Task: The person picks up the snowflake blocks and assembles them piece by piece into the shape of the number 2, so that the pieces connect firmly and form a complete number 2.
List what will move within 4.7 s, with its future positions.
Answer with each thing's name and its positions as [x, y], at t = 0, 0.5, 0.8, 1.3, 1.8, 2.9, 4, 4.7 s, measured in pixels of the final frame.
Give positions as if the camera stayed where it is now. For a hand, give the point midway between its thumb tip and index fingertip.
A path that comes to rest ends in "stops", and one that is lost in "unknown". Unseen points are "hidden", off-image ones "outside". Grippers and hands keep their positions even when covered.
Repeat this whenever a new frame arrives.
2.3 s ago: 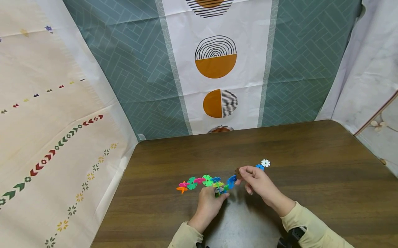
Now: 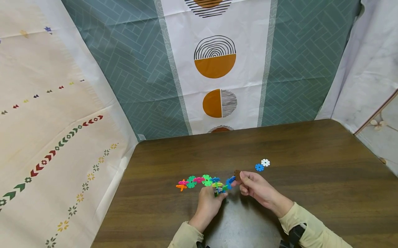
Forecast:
blue snowflake block: [259, 167] [259, 167] [259, 167] [259, 167] [259, 167] [261, 173] [245, 167] [242, 169]
right hand: [237, 179] [237, 180] [237, 180] [237, 176] [251, 169] [259, 174] [245, 167] [241, 169]

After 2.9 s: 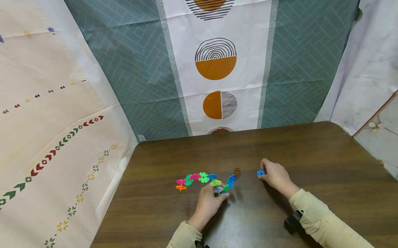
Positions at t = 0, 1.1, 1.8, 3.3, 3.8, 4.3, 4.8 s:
brown snowflake block: [237, 172] [238, 173] [239, 174] [241, 180] [241, 180] [241, 179] [241, 176]
blue snowflake block: [261, 174] [246, 167] [243, 169] [244, 173] [245, 174] [245, 174] [247, 170]
right hand: [259, 175] [245, 168] [241, 169] [240, 173] [242, 174] [242, 173] [241, 169]

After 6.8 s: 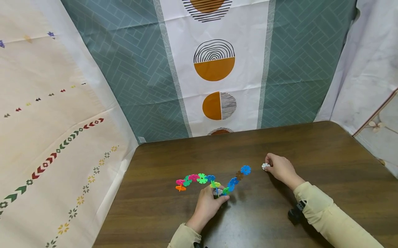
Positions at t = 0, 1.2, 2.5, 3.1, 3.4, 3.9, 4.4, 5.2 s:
blue snowflake block: [246, 170] [246, 170] [244, 171] [244, 172] [245, 172] [247, 173] [248, 174] [250, 178]
white snowflake block: [266, 166] [254, 166] [251, 167] [251, 167] [252, 169] [255, 170] [256, 172] [258, 179]
right hand: [264, 166] [251, 163] [249, 164] [249, 165] [250, 166] [252, 168] [253, 169] [256, 176]

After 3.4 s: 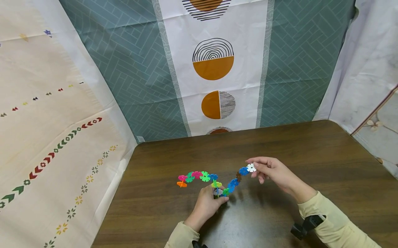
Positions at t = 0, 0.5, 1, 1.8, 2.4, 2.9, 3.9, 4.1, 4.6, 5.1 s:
multicolored snowflake block chain: [216, 185] [218, 185] [219, 185] [222, 185] [222, 186] [224, 183] [235, 183] stops
brown snowflake block: [238, 177] [241, 178] [241, 178] [243, 180] [244, 181] [247, 184] [253, 196] stops
blue snowflake block: [244, 172] [246, 172] [247, 173] [249, 177] [250, 179] [253, 182] [260, 194] [260, 195] stops
white snowflake block: [251, 168] [254, 170] [255, 172] [257, 178] [256, 180] [259, 183] [266, 195] [266, 196] stops
right hand: [249, 165] [251, 168] [252, 169] [255, 175] [255, 178] [258, 181] [264, 192] [264, 193] [262, 195] [263, 197]

